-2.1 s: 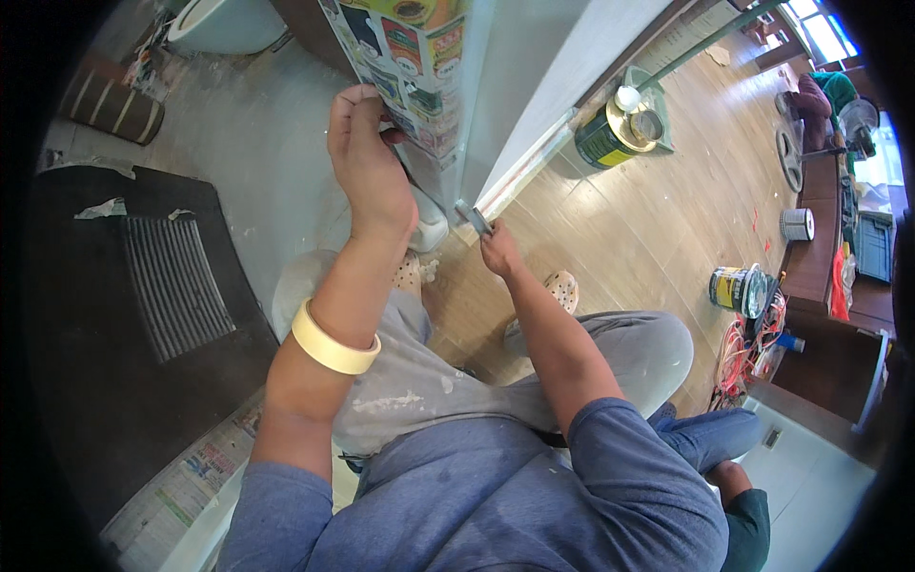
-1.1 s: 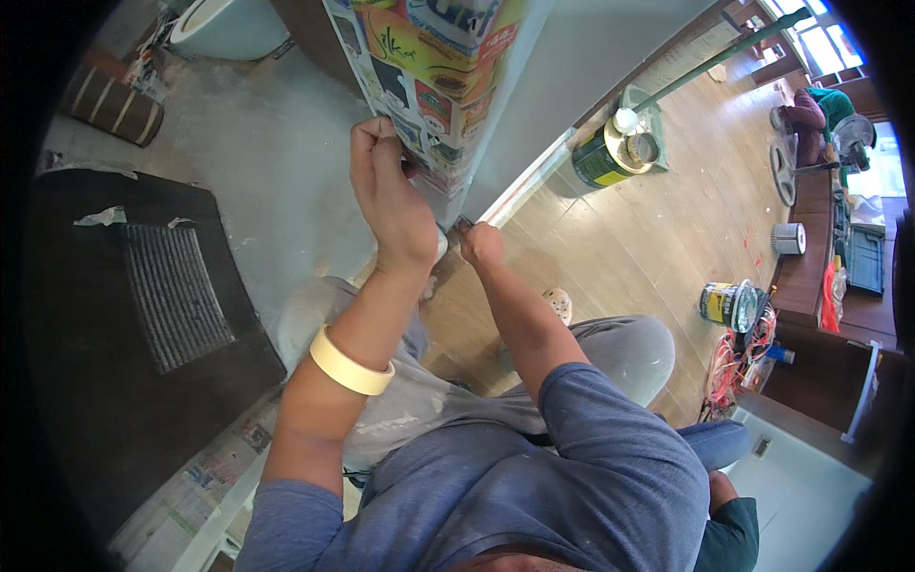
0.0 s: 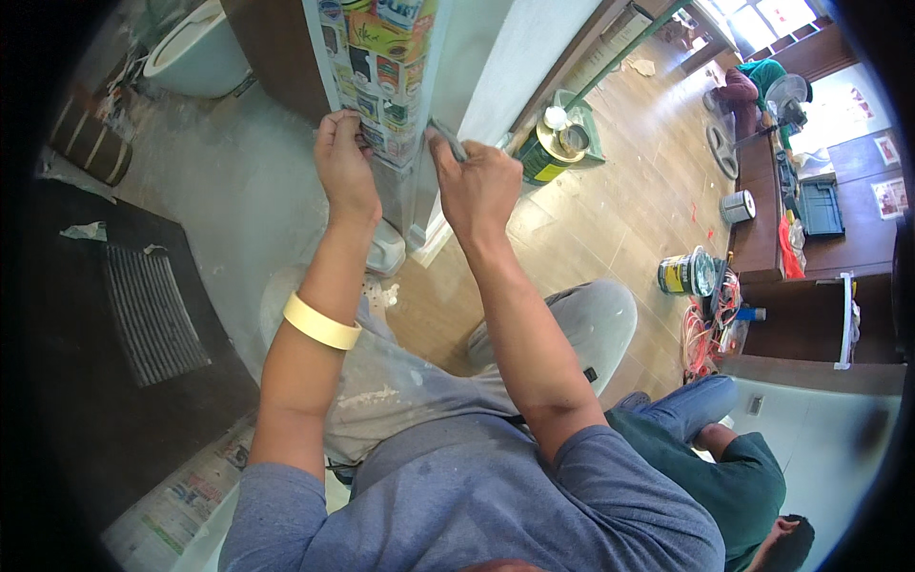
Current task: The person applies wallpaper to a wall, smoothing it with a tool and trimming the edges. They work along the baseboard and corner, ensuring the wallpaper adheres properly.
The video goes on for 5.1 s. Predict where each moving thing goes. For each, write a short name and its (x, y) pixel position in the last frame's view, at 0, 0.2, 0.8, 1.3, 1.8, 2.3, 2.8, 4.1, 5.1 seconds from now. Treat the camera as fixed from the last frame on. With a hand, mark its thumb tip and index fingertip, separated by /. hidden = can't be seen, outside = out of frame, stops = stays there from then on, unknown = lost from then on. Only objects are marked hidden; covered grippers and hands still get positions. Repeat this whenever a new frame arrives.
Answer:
folded gray sandpaper: (448, 139) (448, 119) (433, 126) (443, 197) (441, 194) (420, 111) (441, 55) (421, 108) (426, 26)
left hand: (350, 116)/(359, 116) (345, 118)/(355, 117) (341, 120)/(351, 115) (364, 154)/(366, 150) (447, 199)/(437, 195) (427, 118)/(412, 124) (453, 47)/(439, 52) (433, 95)/(423, 97) (445, 43)/(428, 46)
right hand: (433, 138)/(456, 168) (432, 123)/(455, 149) (421, 140)/(448, 155) (439, 204)/(452, 203) (457, 237)/(450, 192) (475, 224)/(469, 181) (479, 221)/(475, 181) (487, 210)/(485, 169) (486, 208)/(488, 159)

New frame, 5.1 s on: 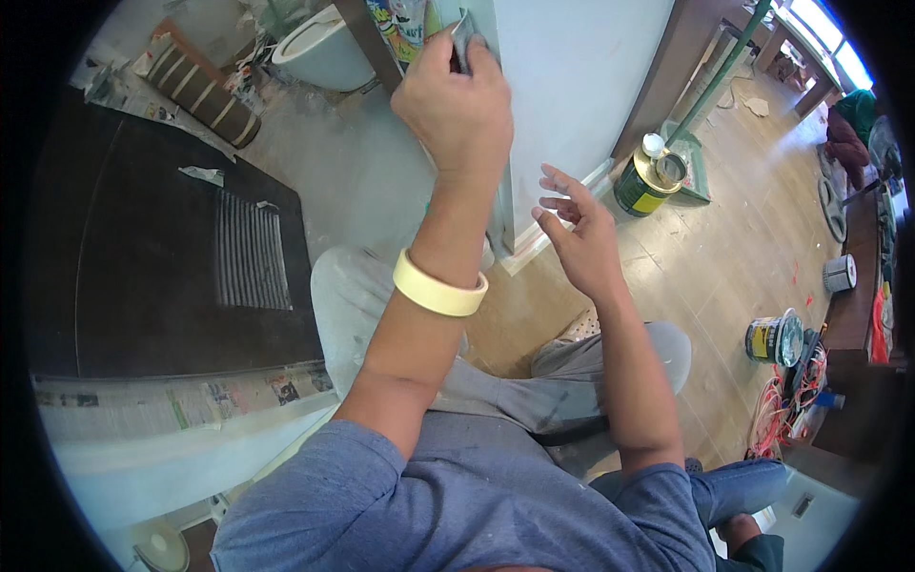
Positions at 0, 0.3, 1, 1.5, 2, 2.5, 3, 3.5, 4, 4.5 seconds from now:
folded gray sandpaper: (463, 41) (469, 103) (464, 95) (467, 112) (490, 182) (494, 211) (511, 240) (518, 222) (502, 212) (507, 253)
left hand: (480, 54)/(470, 58) (480, 94)/(472, 96) (478, 97)/(471, 93) (482, 116)/(476, 111) (499, 187)/(494, 186) (503, 206)/(498, 205) (516, 239)/(513, 236) (396, 83)/(407, 96) (425, 96)/(415, 112) (396, 94)/(401, 111)
right hand: (539, 211)/(546, 165) (535, 208)/(542, 162) (535, 211)/(543, 165) (539, 205)/(549, 160) (535, 208)/(544, 162) (542, 204)/(551, 162) (520, 254)/(522, 230) (518, 234)/(528, 232) (495, 217)/(503, 217) (504, 254)/(506, 244)

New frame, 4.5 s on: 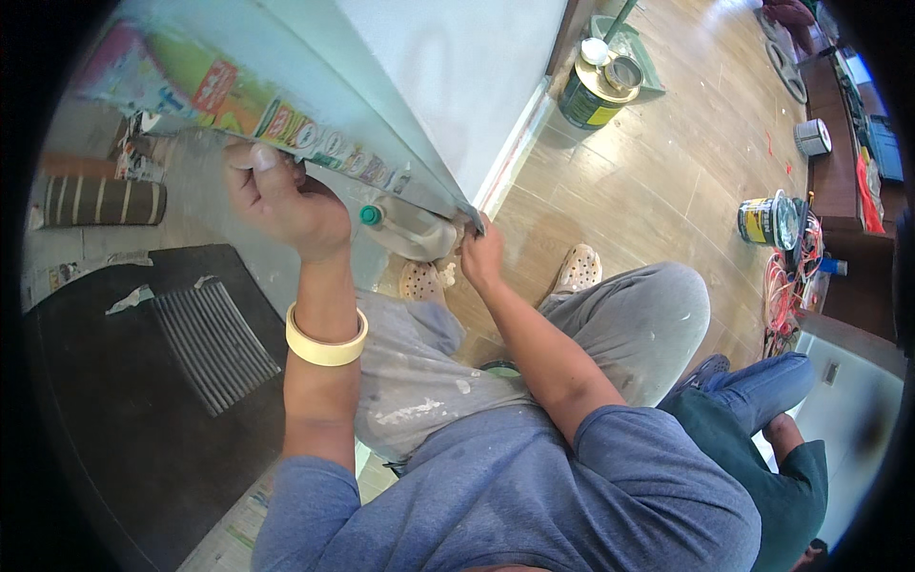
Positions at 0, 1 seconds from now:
folded gray sandpaper: (473, 222) (456, 215)
left hand: (254, 143)/(275, 159) (231, 172)/(256, 144)
right hand: (470, 224)/(468, 212) (462, 206)/(460, 204)

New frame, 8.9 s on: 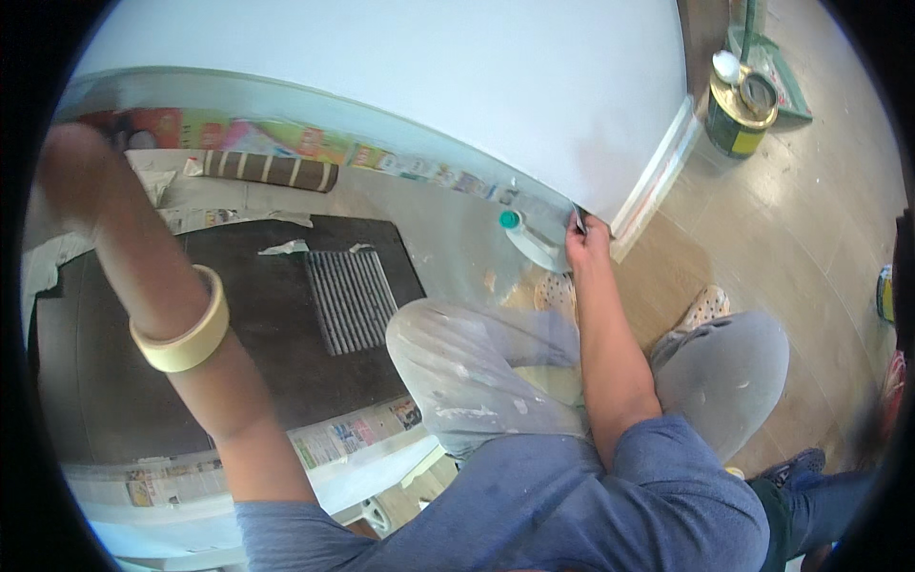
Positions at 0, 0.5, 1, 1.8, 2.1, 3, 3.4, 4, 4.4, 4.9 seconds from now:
folded gray sandpaper: (579, 222) (591, 210) (615, 232) (186, 11) (151, 5) hidden (465, 89) (409, 59) hidden hidden
right hand: (586, 213)/(586, 205) (587, 213)/(583, 208) (608, 219)/(624, 208) (180, 26)/(186, 7) (149, 17)/outside unknown

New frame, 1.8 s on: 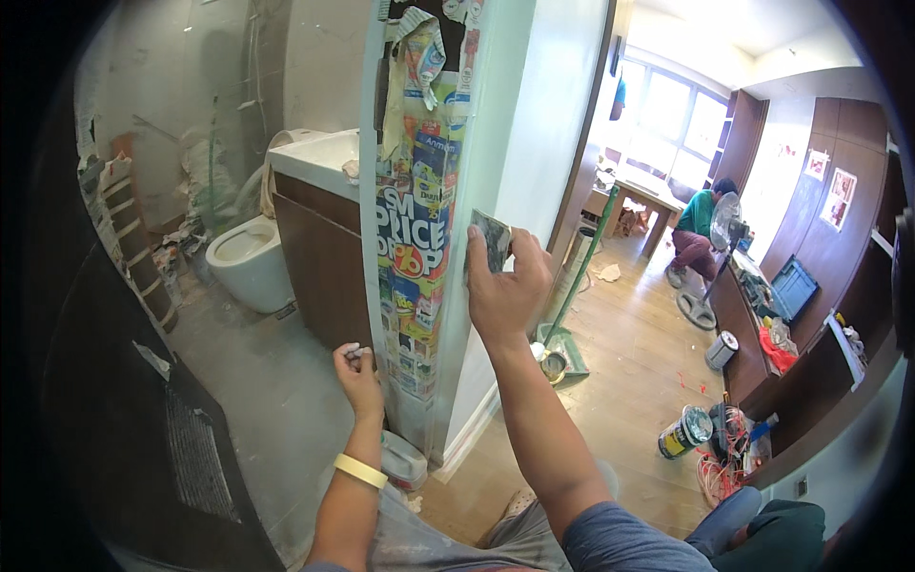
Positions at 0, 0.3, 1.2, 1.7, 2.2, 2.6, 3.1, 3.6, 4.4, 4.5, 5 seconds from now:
folded gray sandpaper: (489, 240) (486, 212) (515, 106) (464, 336) (498, 320) (522, 136) (534, 29) (532, 67) (525, 59) (525, 48) (529, 71)
right hand: (475, 234)/(488, 237) (471, 204)/(492, 210) (498, 84)/(536, 101) (461, 327)/(482, 339) (490, 305)/(502, 298) (505, 117)/(527, 126) (517, 15)/(556, 25) (516, 48)/(552, 54) (515, 38)/(550, 49) (519, 27)/(553, 38) (521, 42)/(551, 52)

